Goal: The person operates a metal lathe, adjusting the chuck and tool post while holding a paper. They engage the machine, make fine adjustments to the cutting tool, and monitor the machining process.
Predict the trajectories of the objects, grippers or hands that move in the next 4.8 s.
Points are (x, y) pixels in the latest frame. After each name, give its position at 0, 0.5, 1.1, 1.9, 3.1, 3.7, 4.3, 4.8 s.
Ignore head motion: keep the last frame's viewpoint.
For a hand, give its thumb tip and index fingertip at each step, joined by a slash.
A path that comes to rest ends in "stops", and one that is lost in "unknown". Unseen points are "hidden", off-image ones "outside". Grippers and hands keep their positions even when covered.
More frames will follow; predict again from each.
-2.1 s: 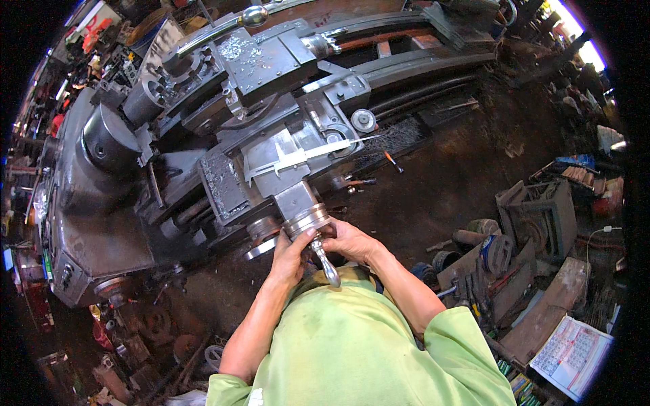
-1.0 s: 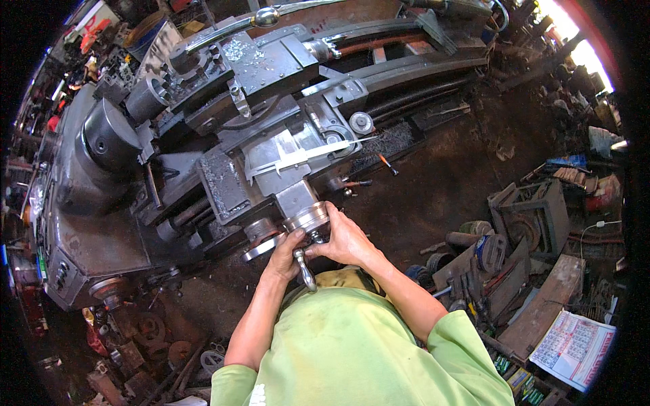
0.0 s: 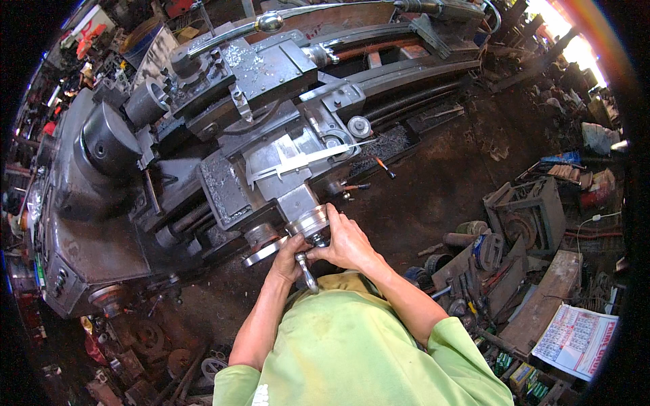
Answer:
orange control lever with black tip: (386, 167) (386, 167) (375, 136) (390, 152) hidden hidden hidden hidden
left hand: (301, 234)/(313, 227) (289, 272)/(297, 264) (296, 337)/(293, 340) (284, 328)/(274, 335) (278, 318)/(270, 322) stops
right hand: (313, 255)/(332, 204) (373, 186)/(383, 180) (374, 136)/(379, 137) (383, 170)/(394, 157) (368, 245)/(376, 232) stops

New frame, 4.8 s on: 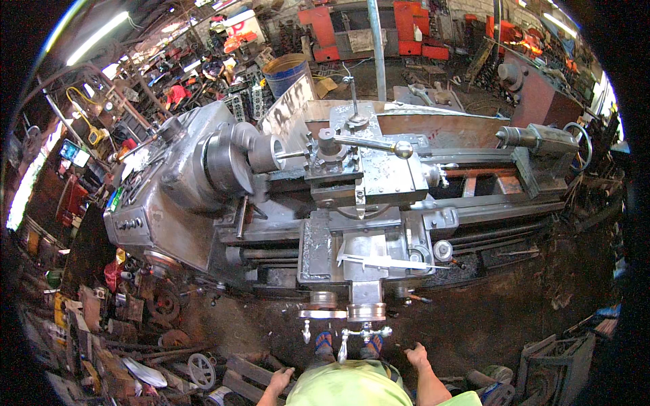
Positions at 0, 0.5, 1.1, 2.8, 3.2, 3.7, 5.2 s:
chrome ball-ended tool post lever: (371, 143) (371, 143) (371, 143) (371, 143) (371, 143) (387, 124) (363, 126)
left hand: (292, 367)/(287, 370) (289, 365)/(287, 370) (208, 301)/(205, 301) (148, 211)/(135, 207) stops
right hand: (405, 351)/(416, 342) (405, 351)/(418, 343) (402, 349)/(409, 345) (377, 349)/(388, 348) (420, 206)/(429, 195) (397, 100)/(410, 105) (368, 122)/(382, 112)

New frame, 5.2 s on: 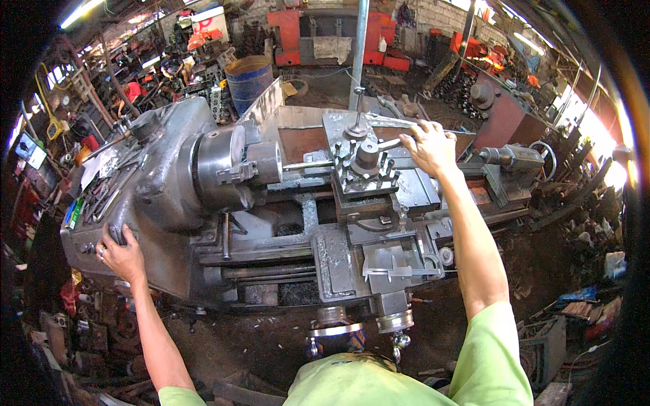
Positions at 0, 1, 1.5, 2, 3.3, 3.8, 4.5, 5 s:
chrome ball-ended tool post lever: (395, 143) (414, 159) stops
left hand: (122, 225)/(103, 224) (122, 222)/(103, 222) (122, 225)/(103, 221) (122, 226)/(103, 222) (111, 228)/(93, 225) (109, 227)/(89, 227) (279, 378)/(271, 379) (356, 388)/(353, 392)
right hand: (402, 139)/(411, 131) (425, 173)/(444, 151) (386, 359)/(396, 345) (367, 364)/(369, 355) (447, 268)/(451, 264) (456, 272)/(459, 272) (464, 304)/(463, 305) (477, 202)/(475, 207)

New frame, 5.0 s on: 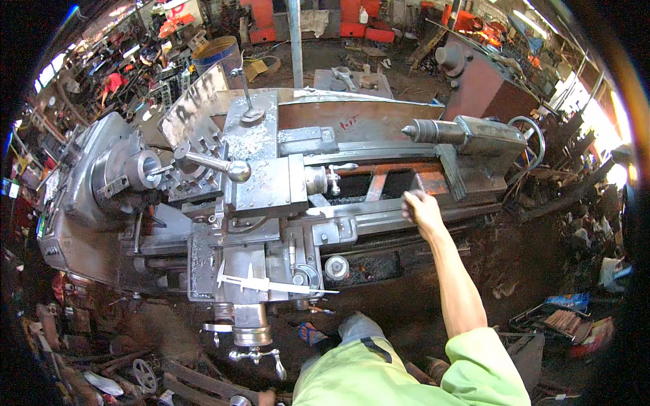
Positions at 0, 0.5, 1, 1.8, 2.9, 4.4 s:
orange control lever with black tip: hidden hidden hidden hidden (372, 272) (357, 303)
left hand: (272, 383)/(271, 386) (278, 385)/(280, 389) (322, 397)/(326, 402) (335, 404)/(336, 404) (253, 394)/(249, 396) (65, 239)/(56, 237)
right hand: (407, 195)/(404, 202) (312, 164)/(313, 171) (279, 173)/(282, 183) (303, 157)/(302, 167) (370, 285)/(374, 276) (286, 350)/(295, 340)

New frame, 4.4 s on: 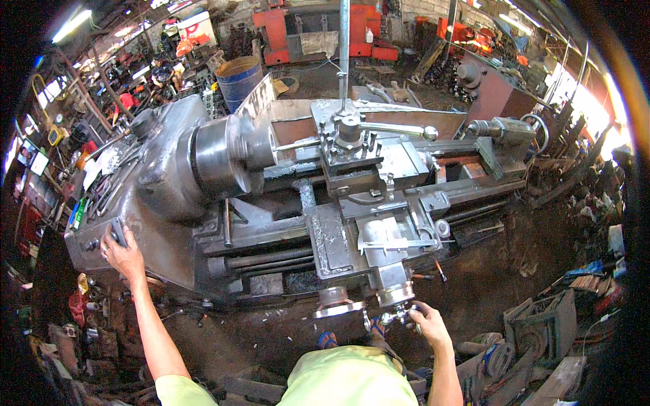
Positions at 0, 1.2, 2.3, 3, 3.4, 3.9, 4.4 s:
right hand: (412, 311)/(412, 304) (406, 314)/(405, 308) (403, 319)/(405, 316) (438, 285)/(438, 292) (434, 286)/(434, 294) (414, 316)/(398, 327) (411, 315)/(395, 320)

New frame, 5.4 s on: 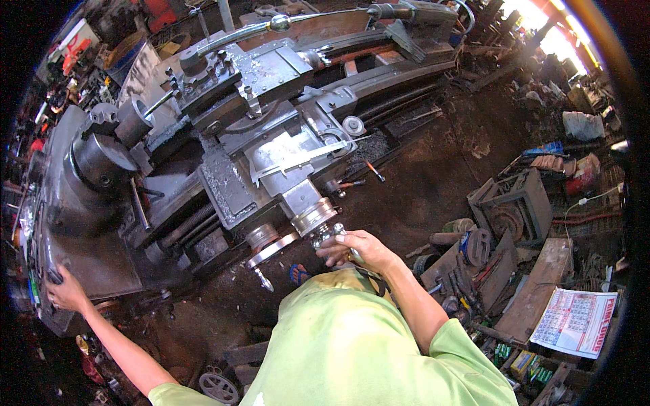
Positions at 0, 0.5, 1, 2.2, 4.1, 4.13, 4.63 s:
right hand: (339, 236)/(325, 245) (339, 236)/(325, 244) (340, 248)/(342, 236) (380, 164)/(389, 151) (380, 199)/(387, 178) (381, 199)/(388, 178) (364, 218)/(364, 222)

